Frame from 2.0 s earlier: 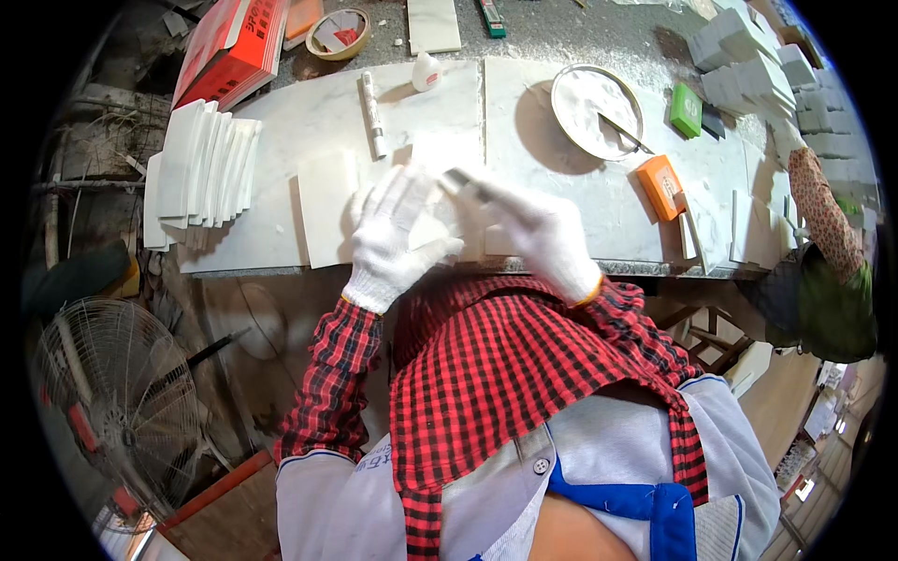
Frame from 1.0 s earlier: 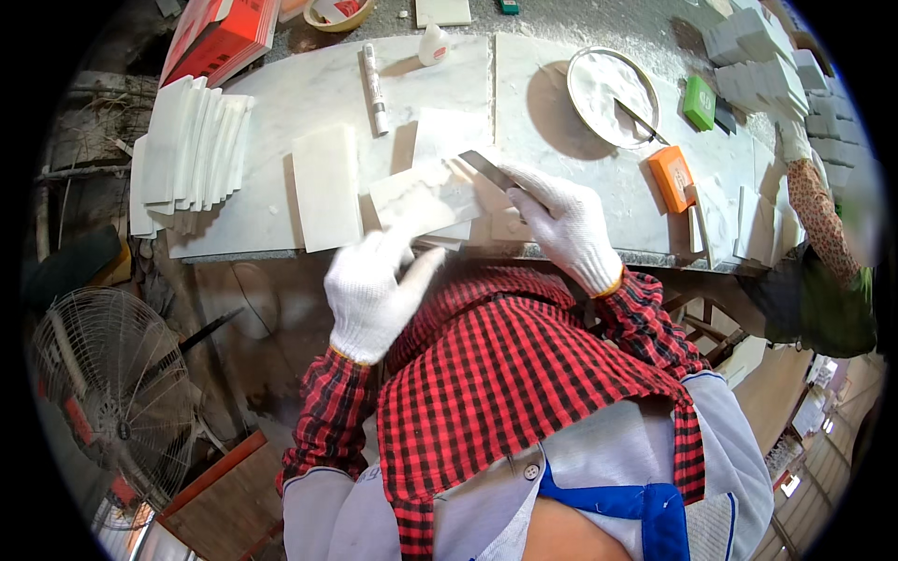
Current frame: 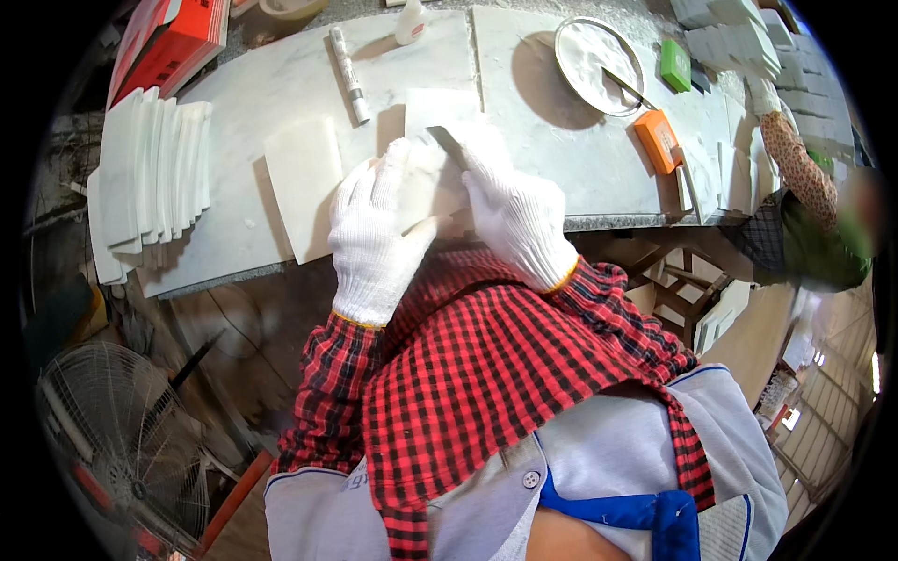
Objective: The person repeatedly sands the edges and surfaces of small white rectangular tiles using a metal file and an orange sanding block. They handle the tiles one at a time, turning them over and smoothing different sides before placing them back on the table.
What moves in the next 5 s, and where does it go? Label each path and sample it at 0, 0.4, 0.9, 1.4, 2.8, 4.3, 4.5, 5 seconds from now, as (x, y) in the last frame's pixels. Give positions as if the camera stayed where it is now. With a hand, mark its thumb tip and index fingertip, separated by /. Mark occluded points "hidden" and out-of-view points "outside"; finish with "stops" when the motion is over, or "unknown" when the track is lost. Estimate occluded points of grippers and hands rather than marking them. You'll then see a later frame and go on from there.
white marble tile with grey veins: (432, 187) (433, 190) (454, 174) (431, 178) (447, 182) (565, 153) (576, 149) (599, 172)
flat metal file blade: (448, 146) (440, 152) (554, 140) (530, 178) (626, 107) stops
left hand: (431, 221)/(402, 144) (431, 219)/(407, 142) (455, 227)/(410, 145) (520, 186)/(513, 185) (406, 217)/(364, 174) (517, 180)/(502, 144) (530, 169)/(514, 131) (577, 205)/(565, 173)
right hand: (476, 179)/(467, 146) (461, 181)/(454, 146) (563, 166)/(555, 142) (554, 225)/(555, 179) (505, 192)/(502, 151) (624, 88)/(597, 103) (641, 104)/(611, 104) (650, 123)/(623, 118)

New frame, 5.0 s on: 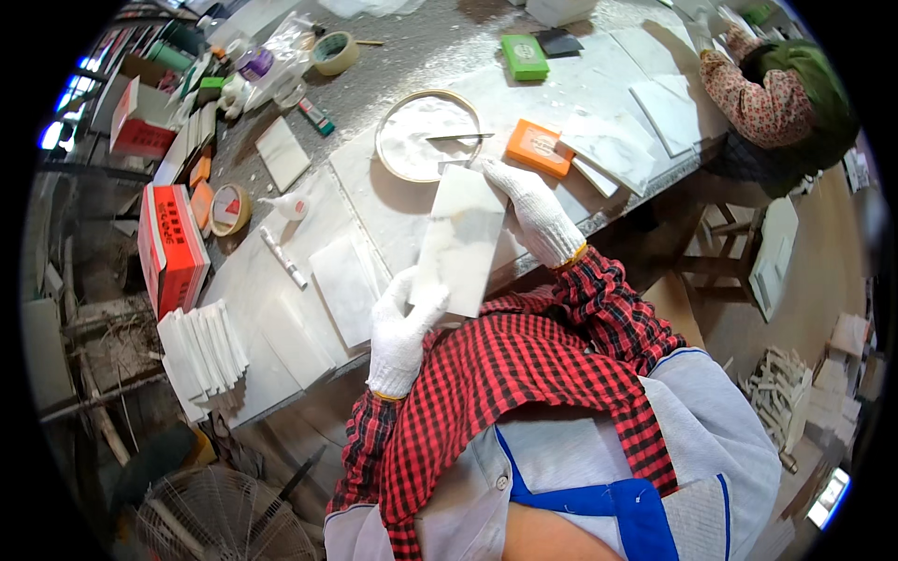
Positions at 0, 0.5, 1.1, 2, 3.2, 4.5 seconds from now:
white marble tile with grey veins: (460, 241) (532, 269) (565, 260) (424, 239) (391, 212) (395, 211)
left hand: (439, 288)/(433, 261) (513, 258)/(499, 211) (530, 274)/(539, 231) (434, 266)/(403, 232) (400, 234)/(368, 209) (407, 238)/(374, 212)
right hand: (488, 159)/(469, 172) (558, 188)/(541, 190) (600, 233)/(582, 231) (430, 191)/(413, 194) (453, 164)/(453, 146) (467, 155)/(458, 149)

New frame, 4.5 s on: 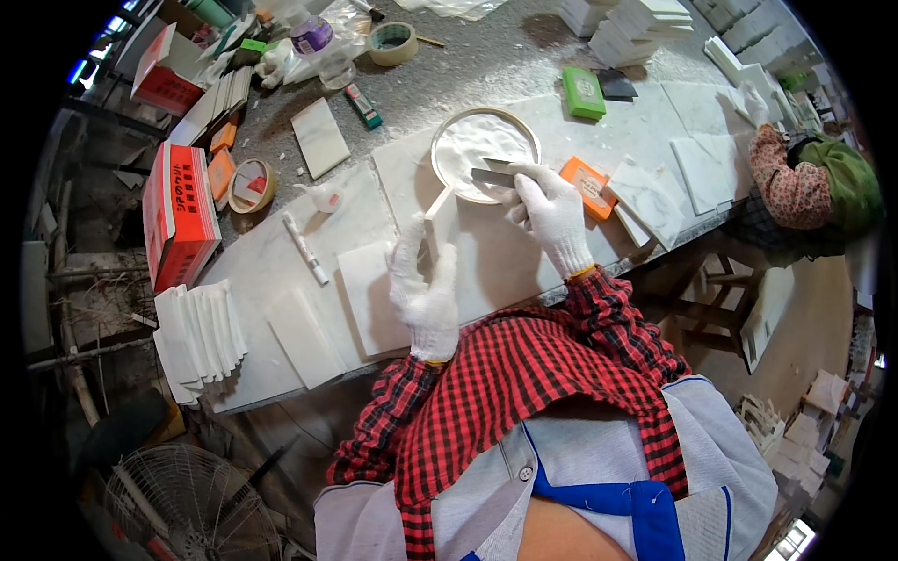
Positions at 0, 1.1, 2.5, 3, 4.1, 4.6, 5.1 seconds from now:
white marble tile with grey veins: (441, 222) (448, 229) (451, 233) (452, 232) (456, 242) (458, 242) (464, 236)
flat metal file blade: (497, 178) (482, 220) (484, 230) (511, 185) (477, 207) stops
small white plastic glue bottle: (323, 198) (323, 198) (323, 198) (323, 198) (323, 198) (339, 161) (538, 221)
left hand: (449, 251)/(419, 219) (454, 261)/(427, 224) (461, 261)/(432, 227) (461, 259)/(430, 226) (469, 257)/(441, 223) (467, 264)/(435, 228) (467, 261)/(421, 219)
right hand: (520, 179)/(510, 169) (529, 212)/(511, 202) (531, 226)/(516, 208) (540, 187)/(532, 170) (375, 171)/(344, 156) (356, 170)/(345, 158) (555, 212)/(537, 209)

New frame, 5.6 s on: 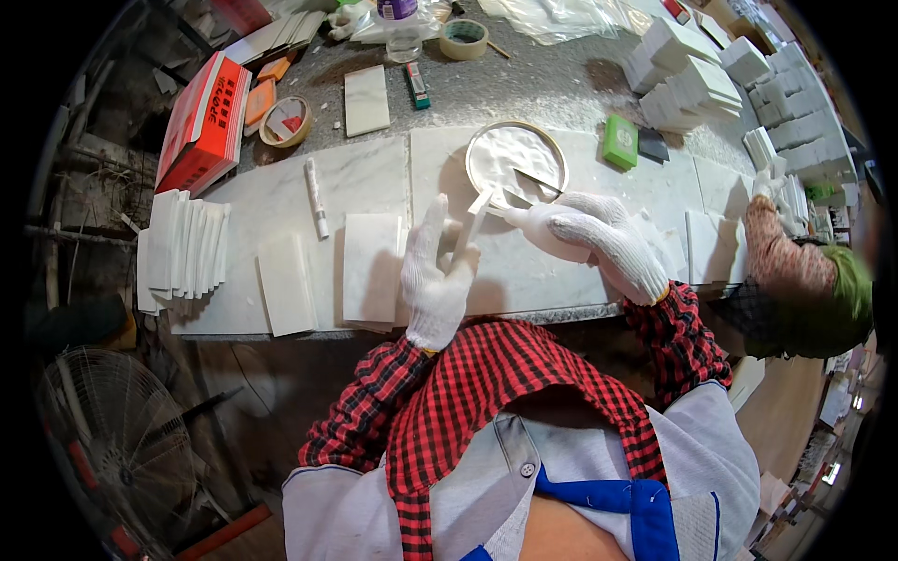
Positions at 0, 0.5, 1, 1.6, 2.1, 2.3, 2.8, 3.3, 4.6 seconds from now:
white marble tile with grey veins: (471, 227) (473, 227) (471, 228) (471, 227) (471, 228) (471, 230) (472, 230) (471, 232) (400, 293)
small white plastic glue bottle: (547, 229) (545, 224) (544, 225) (543, 224) (541, 223) (541, 223) (540, 222) (542, 225) (395, 163)
left hand: (467, 249)/(435, 201) (470, 249)/(438, 200) (471, 250)/(443, 199) (473, 249)/(445, 202) (473, 247)/(444, 197) (473, 248)/(444, 197) (475, 248)/(447, 198) (474, 250)/(446, 198) (384, 274)/(374, 223)
right hand: (555, 216)/(538, 217) (548, 213)/(536, 221) (548, 212)/(534, 216) (547, 213)/(537, 217) (548, 209)/(535, 215) (549, 212)/(537, 217) (547, 210)/(537, 213) (549, 213)/(538, 213) (393, 171)/(414, 139)

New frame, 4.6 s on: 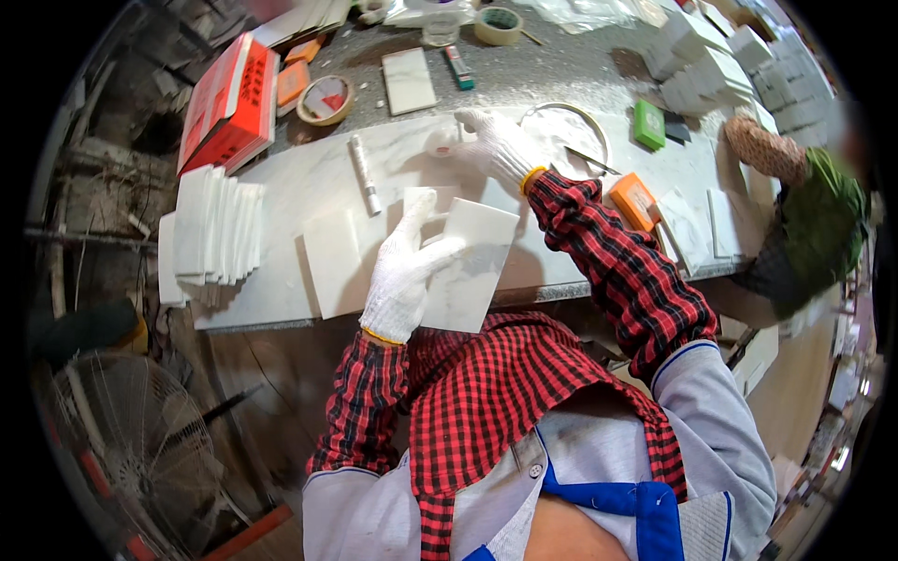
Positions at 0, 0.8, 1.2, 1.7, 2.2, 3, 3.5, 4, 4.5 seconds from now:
white marble tile with grey veins: (467, 264) (529, 243) (512, 220) (514, 197) (529, 171) (535, 159) (532, 217) (547, 216) (550, 210)
flat metal file blade: (579, 168) (579, 168) (579, 168) (587, 170) (631, 141) (637, 133) (604, 148) (642, 132) (633, 119)
left hand: (456, 243)/(434, 196) (525, 266)/(513, 254) (507, 249)/(497, 241) (509, 226)/(497, 223) (513, 193)/(499, 187) (525, 179)/(499, 177) (526, 222)/(521, 230) (543, 224)/(539, 232) (545, 222)/(543, 226)
right hand: (445, 147)/(461, 118) (568, 225)/(544, 225) (575, 210)/(591, 181) (591, 186)/(585, 177) (632, 169)/(618, 161) (631, 166)/(623, 154) (598, 182)/(594, 173) (639, 169)/(627, 160) (630, 164)/(621, 153)

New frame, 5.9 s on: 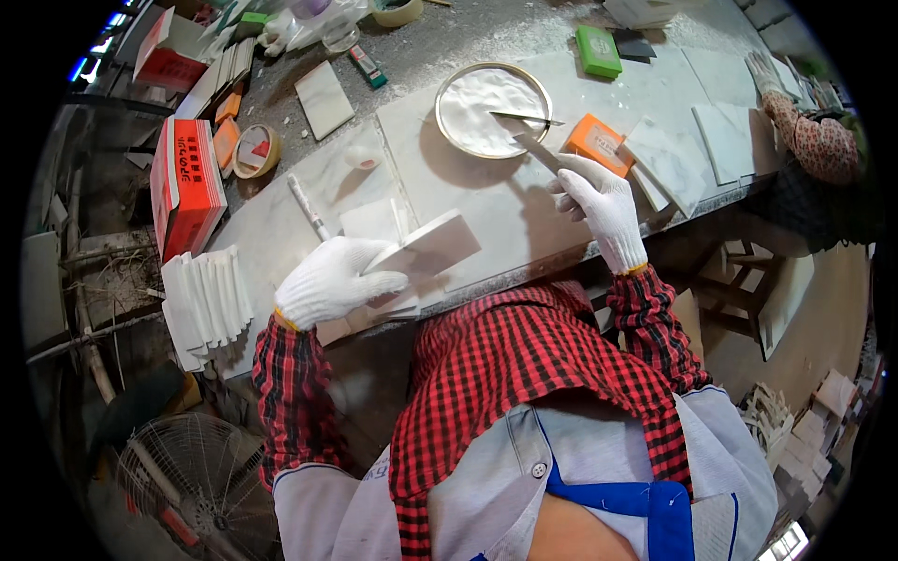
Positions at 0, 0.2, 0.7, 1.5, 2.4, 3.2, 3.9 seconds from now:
white marble tile with grey veins: (425, 250) (407, 256) (498, 251) (499, 230) stops
flat metal file blade: (539, 153) (542, 155) (563, 181) (490, 217) hidden hidden (556, 235)
left hand: (400, 279)/(394, 269) (385, 275)/(385, 258) (454, 258)/(478, 231) (462, 199)/(470, 199) (470, 206)/(469, 208) (469, 205)/(468, 205) (462, 207)/(470, 208)
right hand: (567, 174)/(557, 162) (561, 179)/(556, 177) (593, 198)/(582, 193) (504, 204)/(508, 196) (521, 233)/(519, 223) (516, 227)/(492, 211) (572, 224)/(572, 218)

